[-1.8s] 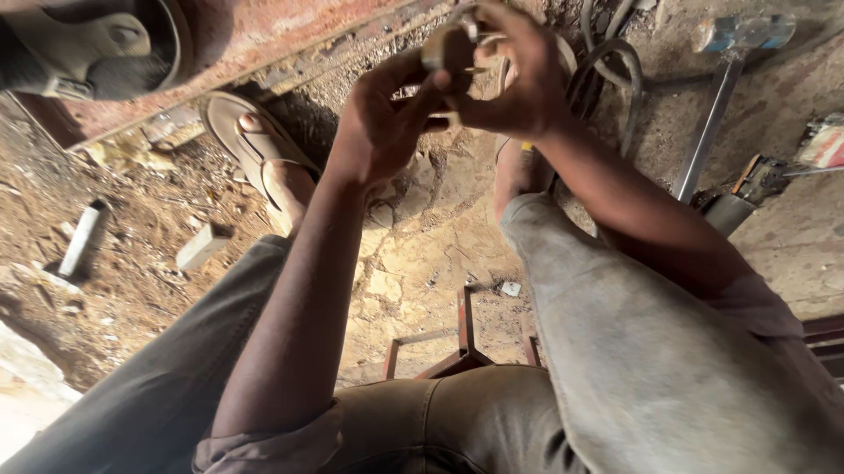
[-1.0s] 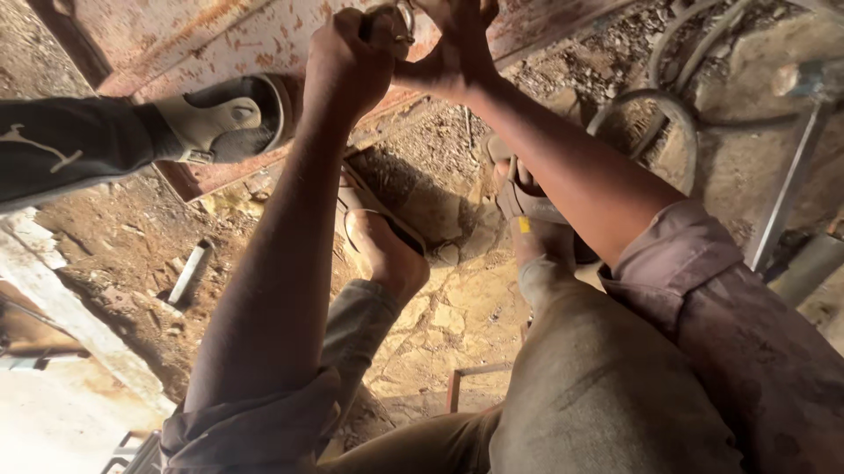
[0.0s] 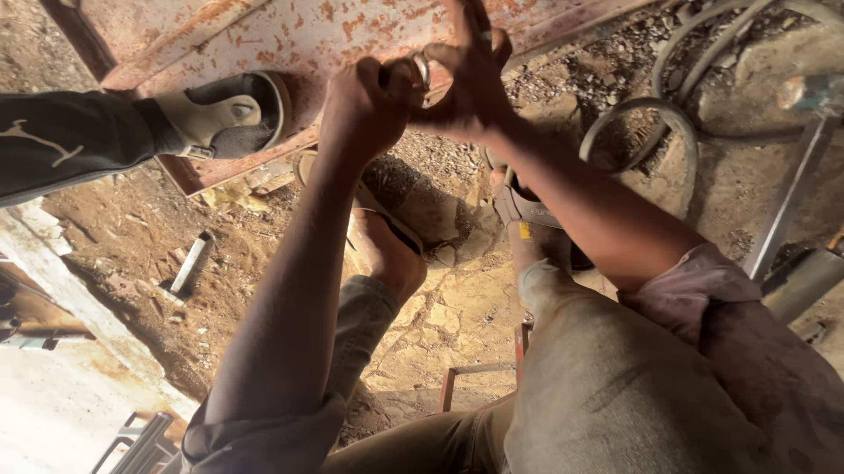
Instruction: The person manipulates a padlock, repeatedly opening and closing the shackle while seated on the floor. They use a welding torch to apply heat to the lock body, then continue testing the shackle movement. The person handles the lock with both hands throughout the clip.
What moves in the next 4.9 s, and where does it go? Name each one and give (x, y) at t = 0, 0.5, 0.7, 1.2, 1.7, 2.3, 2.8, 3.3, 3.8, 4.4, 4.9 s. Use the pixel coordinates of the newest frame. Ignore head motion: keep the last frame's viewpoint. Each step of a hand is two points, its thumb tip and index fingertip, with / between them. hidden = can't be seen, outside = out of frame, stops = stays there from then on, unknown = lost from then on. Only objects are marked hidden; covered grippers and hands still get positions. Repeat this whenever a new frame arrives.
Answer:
round brass padlock with steel shackle: (402, 79) (405, 96) (407, 93) (410, 88) (418, 88) (435, 102) (451, 92) (380, 129) (384, 145) (365, 159) (355, 108)
rusty pink metal door panel: (310, 46) (310, 46) (310, 46) (310, 46) (310, 46) (310, 46) (310, 46) (310, 46) outside outside outside
left hand: (397, 68)/(397, 94) (401, 82)/(394, 106) (406, 81)/(407, 99) (404, 69)/(407, 87) (411, 80)/(410, 98) (431, 73)/(416, 89) (450, 77)/(436, 62) (351, 95)/(378, 94) (350, 110)/(367, 108) (327, 119)/(356, 123) (340, 97)/(340, 110)
right hand: (391, 109)/(428, 76) (391, 124)/(428, 91) (393, 120)/(429, 95) (399, 121)/(430, 93) (424, 119)/(427, 54) (433, 134)/(446, 57) (431, 154)/(437, 85) outside (459, 55)/(468, 41) (458, 57)/(475, 34) outside

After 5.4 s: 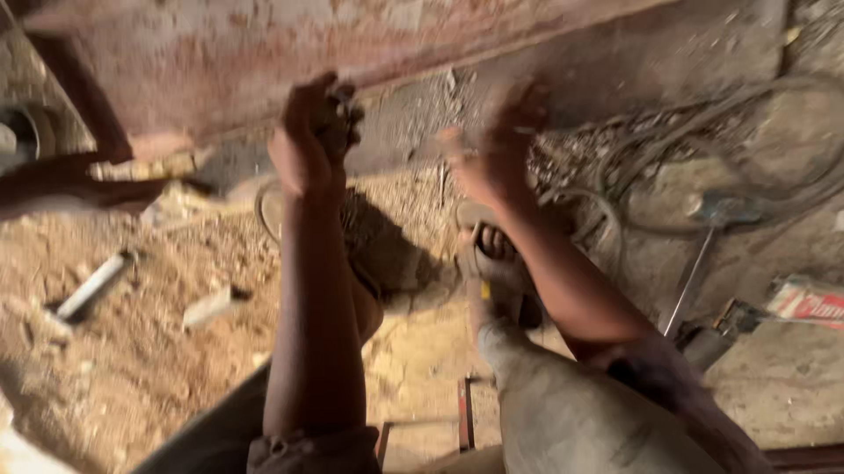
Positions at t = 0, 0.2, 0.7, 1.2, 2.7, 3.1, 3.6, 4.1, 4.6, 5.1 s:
round brass padlock with steel shackle: (332, 121) (342, 117) (385, 143) (413, 151) (403, 158) (402, 161) (406, 169) stops
left hand: (313, 80)/(333, 68) (316, 78)/(348, 61) (355, 105)/(402, 101) (386, 141)/(435, 98) (375, 152)/(419, 109) (381, 149)/(424, 120) (384, 156)/(425, 138) (388, 156)/(432, 130) (393, 155)/(437, 129) (392, 159)/(426, 135)
right hand: (441, 133)/(484, 85) (382, 179)/(374, 115) (444, 154)/(443, 141) (465, 130)/(475, 121) (445, 152)/(448, 117) (437, 154)/(434, 124) (438, 174)/(441, 145) (449, 182)/(453, 154) (457, 180)/(458, 156) (445, 185)/(449, 156)

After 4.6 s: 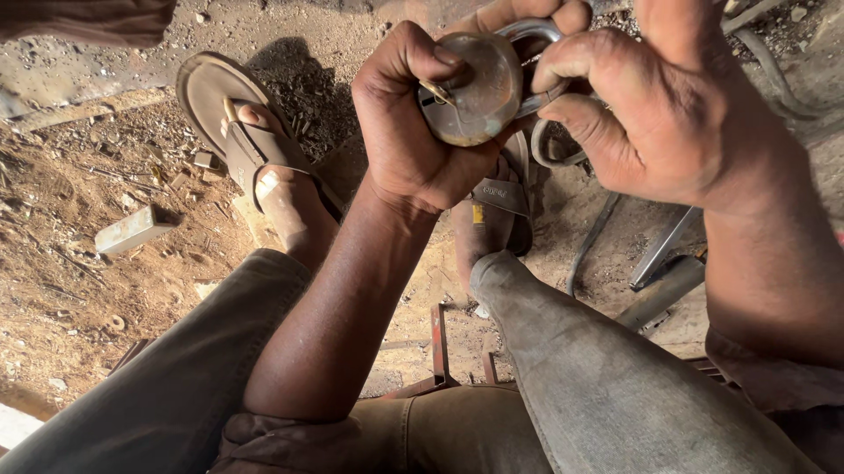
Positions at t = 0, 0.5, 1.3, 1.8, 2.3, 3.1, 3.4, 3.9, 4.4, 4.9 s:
round brass padlock with steel shackle: (473, 87) (466, 86) (488, 86) (484, 86) (465, 81) (484, 103) (488, 110) (483, 116) (492, 118) (491, 119)
left hand: (441, 58)/(521, 20) (435, 64)/(501, 28) (464, 61)/(522, 41) (459, 51)/(516, 48) (346, 22)/outside (373, 18)/(522, 32) (397, 26)/(530, 52) (444, 63)/(540, 50) (447, 65)/(561, 59) (445, 66)/(554, 53)
right hand: (537, 114)/(555, 75) (524, 121)/(540, 74) (534, 123)/(564, 93) (516, 116)/(549, 89) (498, 149)/(568, 48) (556, 137)/(543, 111) (553, 141)/(540, 129) (547, 156)/(546, 136) (566, 159)/(563, 140) (569, 155)/(562, 139)

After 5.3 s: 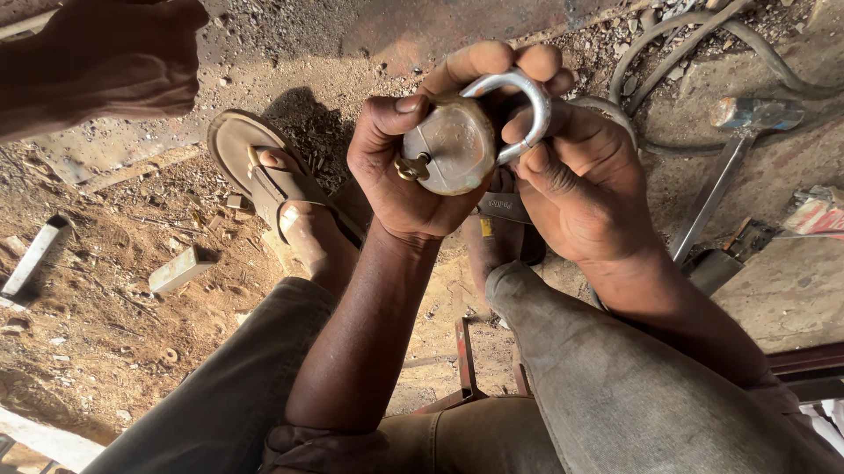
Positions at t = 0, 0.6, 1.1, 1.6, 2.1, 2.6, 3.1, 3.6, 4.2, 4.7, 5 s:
round brass padlock with steel shackle: (452, 144) (454, 147) (457, 150) (451, 149) (449, 131) (458, 130) (457, 130) (465, 131) (430, 51) (433, 27) (433, 24)
left hand: (404, 112)/(492, 69) (404, 110)/(498, 71) (408, 113)/(505, 70) (401, 113)/(490, 94) (388, 92)/(461, 60) (403, 92)/(470, 61) (398, 90)/(461, 69) (434, 112)/(468, 67) (403, 16)/(422, 15) outside outside
right hand: (538, 160)/(524, 144) (543, 164)/(531, 144) (545, 165)/(535, 144) (536, 168)/(520, 151) (523, 143)/(513, 134) (533, 126)/(515, 131) (533, 133)/(515, 129) (526, 117)/(504, 128) (480, 66)/(463, 83) (507, 92)/(505, 88) (462, 96)/(494, 38)

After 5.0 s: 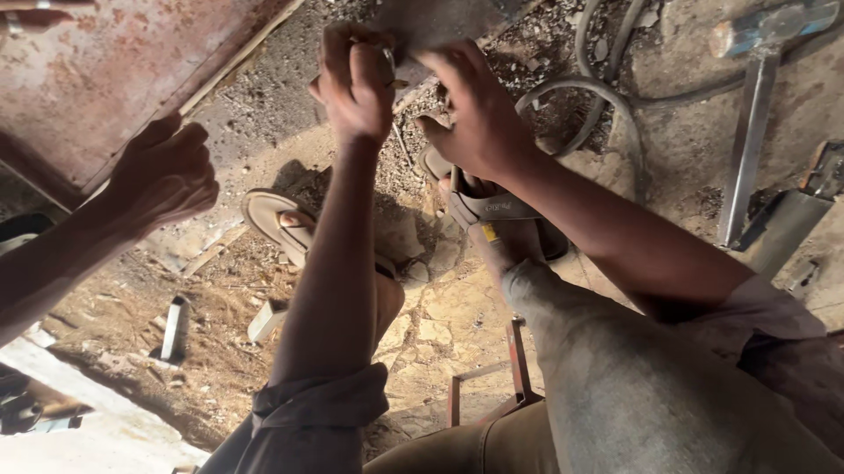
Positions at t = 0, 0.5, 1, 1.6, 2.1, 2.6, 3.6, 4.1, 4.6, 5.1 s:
round brass padlock with steel shackle: (378, 63) (383, 68) (383, 64) (381, 73) (378, 69) (382, 64) (362, 74) (368, 72) (374, 93) (388, 117)
left hand: (360, 44)/(369, 38) (366, 44)/(351, 29) (357, 36)/(350, 29) (346, 44)/(352, 51) (382, 71)/(356, 44) (375, 67)/(358, 46) (363, 72)/(356, 55) (364, 69)/(375, 78) (382, 111)/(365, 62) (410, 120)/(380, 81)
right hand: (417, 119)/(418, 61) (369, 114)/(373, 46) (384, 107)/(374, 23) (383, 106)/(369, 37) (394, 97)/(372, 34) (407, 96)/(403, 71) (407, 96)/(409, 74) (407, 94)/(418, 74) (428, 104)/(429, 88) (443, 103)/(441, 69)

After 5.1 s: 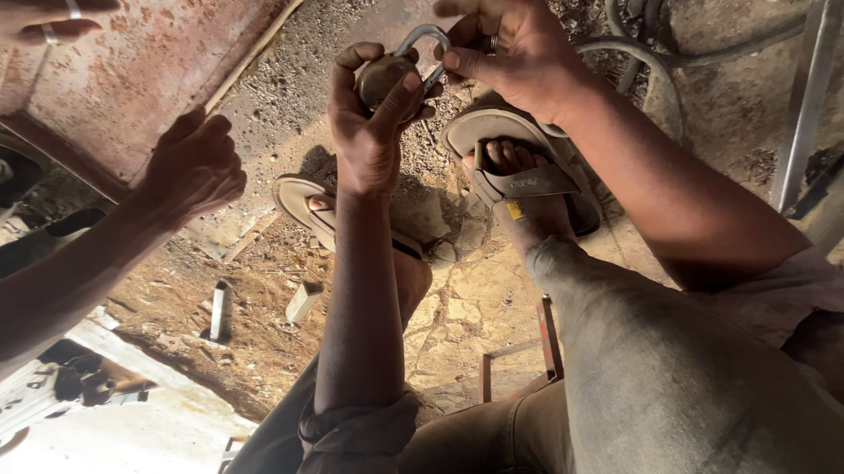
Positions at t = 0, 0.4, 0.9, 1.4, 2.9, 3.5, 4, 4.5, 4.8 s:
round brass padlock with steel shackle: (390, 82) (393, 91) (397, 102) (398, 109) (392, 117) (393, 105) (391, 109) (390, 118) (385, 118)
left hand: (412, 82)/(379, 45) (404, 94)/(376, 59) (394, 84)/(379, 71) (388, 87)/(376, 74) (378, 87)/(378, 80) (443, 106)/(381, 70) (441, 104)/(369, 47) (430, 104)/(356, 56) (428, 106)/(354, 57)
right hand: (446, 61)/(441, 25) (442, 65)/(438, 46) (448, 65)/(440, 31) (446, 59)/(446, 43) (452, 87)/(437, 65) (458, 76)/(452, 61) (449, 67)/(442, 51) (446, 65)/(437, 55) (439, 59)/(419, 51)

